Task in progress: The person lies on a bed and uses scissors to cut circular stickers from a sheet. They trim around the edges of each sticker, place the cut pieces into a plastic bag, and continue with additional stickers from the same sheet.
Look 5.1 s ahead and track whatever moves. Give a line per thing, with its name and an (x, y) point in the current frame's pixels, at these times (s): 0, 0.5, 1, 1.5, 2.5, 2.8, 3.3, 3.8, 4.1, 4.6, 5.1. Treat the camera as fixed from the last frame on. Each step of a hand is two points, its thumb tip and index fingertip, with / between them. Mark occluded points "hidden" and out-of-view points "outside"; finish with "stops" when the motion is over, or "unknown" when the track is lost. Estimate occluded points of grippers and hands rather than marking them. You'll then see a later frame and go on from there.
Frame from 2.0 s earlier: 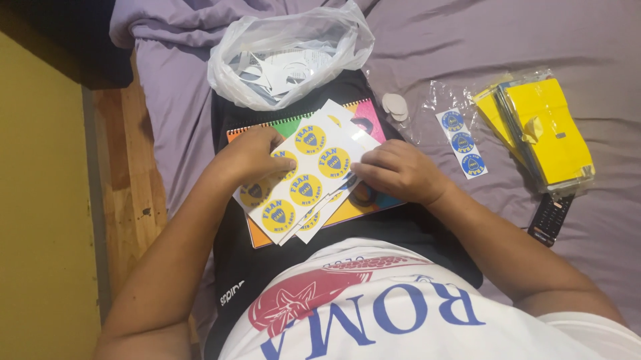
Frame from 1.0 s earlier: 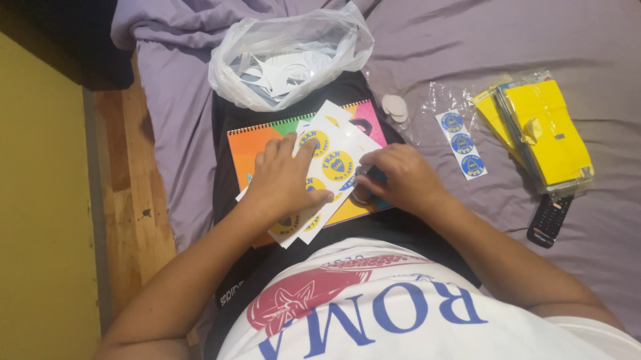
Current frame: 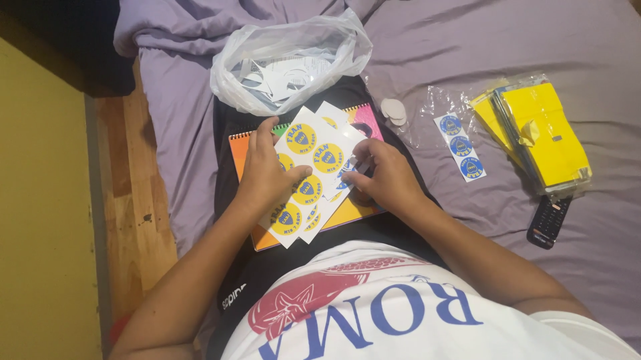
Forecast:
stack of yellow sticker sheets: (302, 177) (301, 177) (301, 181) (302, 182) (296, 180) (292, 174) (254, 172) (289, 179) stops
blue sticker sheet piece: (346, 175) (349, 167) (375, 147) (397, 129) (391, 122) (392, 129) (375, 168) (336, 137) (330, 139) (301, 135) (284, 135)
left hand: (305, 170)/(273, 121) (303, 169)/(273, 122) (305, 173)/(286, 125) (307, 176)/(291, 124) (313, 176)/(309, 128) (298, 170)/(300, 129) (265, 156)/(270, 124) (305, 156)/(302, 133) (323, 172)/(332, 157) (292, 154)/(271, 108) (272, 153)/(268, 114)
right hand: (349, 174)/(356, 156) (364, 160)/(364, 149) (411, 149)/(410, 133) (412, 151)/(409, 143) (400, 149)/(398, 140) (403, 159)/(399, 150) (404, 176)/(402, 172) (364, 159)/(362, 158) (352, 163)/(349, 163) (385, 183)/(377, 156) (404, 192)/(389, 163)

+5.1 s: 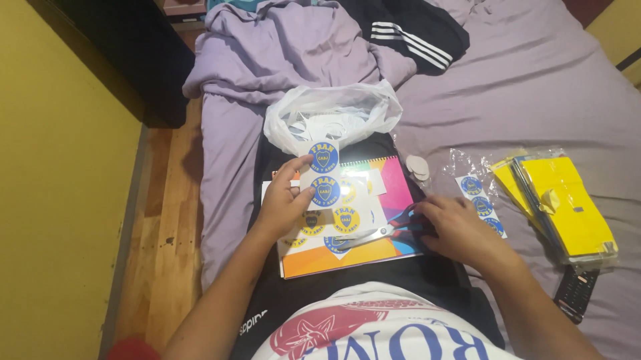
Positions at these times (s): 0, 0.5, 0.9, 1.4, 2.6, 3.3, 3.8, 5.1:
blue sticker sheet piece: (322, 175) (325, 172) (333, 169) (352, 176) (359, 185) (364, 192) (360, 210) (343, 159)
single blue sticker square: hidden hidden hidden hidden hidden hidden (372, 172) (347, 186)
red and blue scissors: (388, 229) (410, 227) (441, 188) (413, 181) (407, 191) (405, 195) (402, 198) (412, 155)
left hand: (310, 189)/(311, 156) (313, 187)/(317, 156) (324, 192)/(326, 153) (338, 202)/(340, 156) (343, 210)/(351, 162) (350, 215)/(357, 168) (351, 219)/(358, 172) (336, 169)/(313, 130)
right hand: (426, 240)/(413, 211) (446, 236)/(432, 213) (445, 227)/(434, 200) (428, 219)/(433, 220) (421, 222)/(435, 217) (416, 227)/(429, 220) (415, 226)/(430, 220) (374, 189)/(369, 191)

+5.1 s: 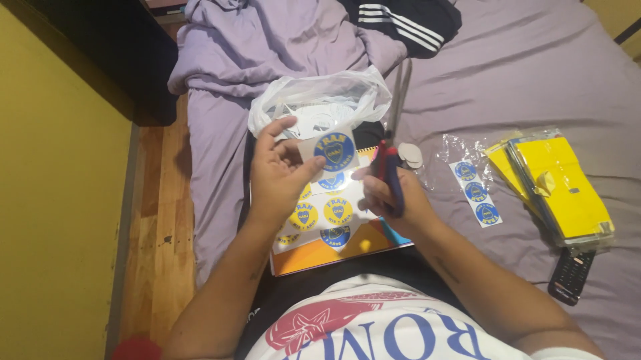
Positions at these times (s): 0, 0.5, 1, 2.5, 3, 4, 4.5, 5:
blue sticker sheet piece: (330, 152) (323, 137) (328, 133) (331, 136) (328, 135) (324, 137) (318, 139) (318, 141)
red and blue scissors: (388, 148) (388, 144) (358, 166) (363, 169) (363, 168) (365, 172) (365, 176) (366, 178)
left hand: (323, 163)/(296, 123) (315, 147)/(318, 151) (325, 146)/(326, 150) (329, 153)/(330, 157) (323, 150)/(324, 157) (315, 152)/(315, 154) (312, 152)/(311, 153) (310, 154)/(310, 154)
right hand: (363, 181)/(359, 182) (379, 187)/(348, 178) (353, 226)/(337, 209) (348, 211)/(350, 213) (350, 209)/(352, 212) (353, 213)/(362, 220) (353, 216)/(369, 222) (356, 215)/(377, 220)

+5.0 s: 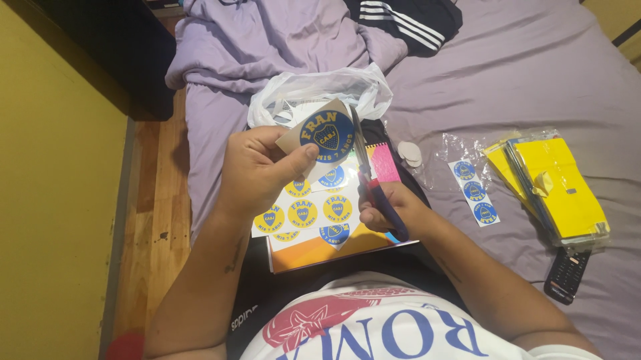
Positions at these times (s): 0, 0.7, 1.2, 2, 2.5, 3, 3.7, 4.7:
blue sticker sheet piece: (320, 137) (318, 140) (319, 144) (328, 110) (333, 132) (333, 132) (330, 129) (325, 126)
left hand: (312, 150)/(313, 149) (308, 152)/(310, 152) (309, 156)/(312, 153) (341, 151)/(344, 148) (339, 153)/(347, 164) (340, 152)/(346, 163) (338, 150)/(341, 155) (326, 152)/(329, 149)
right hand: (357, 212)/(378, 217) (364, 217)/(387, 219) (369, 217)/(391, 217) (351, 205)/(369, 219) (348, 205)/(351, 213) (350, 206)/(354, 213) (352, 206)/(357, 212) (355, 206)/(367, 212)

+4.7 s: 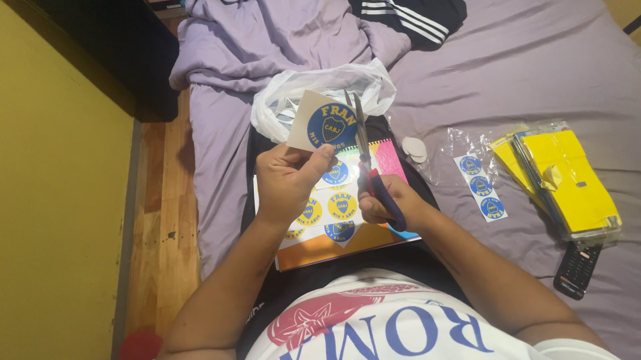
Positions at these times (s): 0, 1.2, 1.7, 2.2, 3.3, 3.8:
left hand: (328, 150)/(331, 147) (333, 151)/(335, 148) (335, 151)/(336, 147) (329, 149)/(332, 145) (322, 141)/(326, 145) (322, 138)/(325, 156)
right hand: (359, 204)/(370, 209) (356, 200)/(366, 207) (357, 198)/(368, 205) (360, 199)/(372, 207) (360, 200)/(376, 208) (364, 200)/(385, 207)

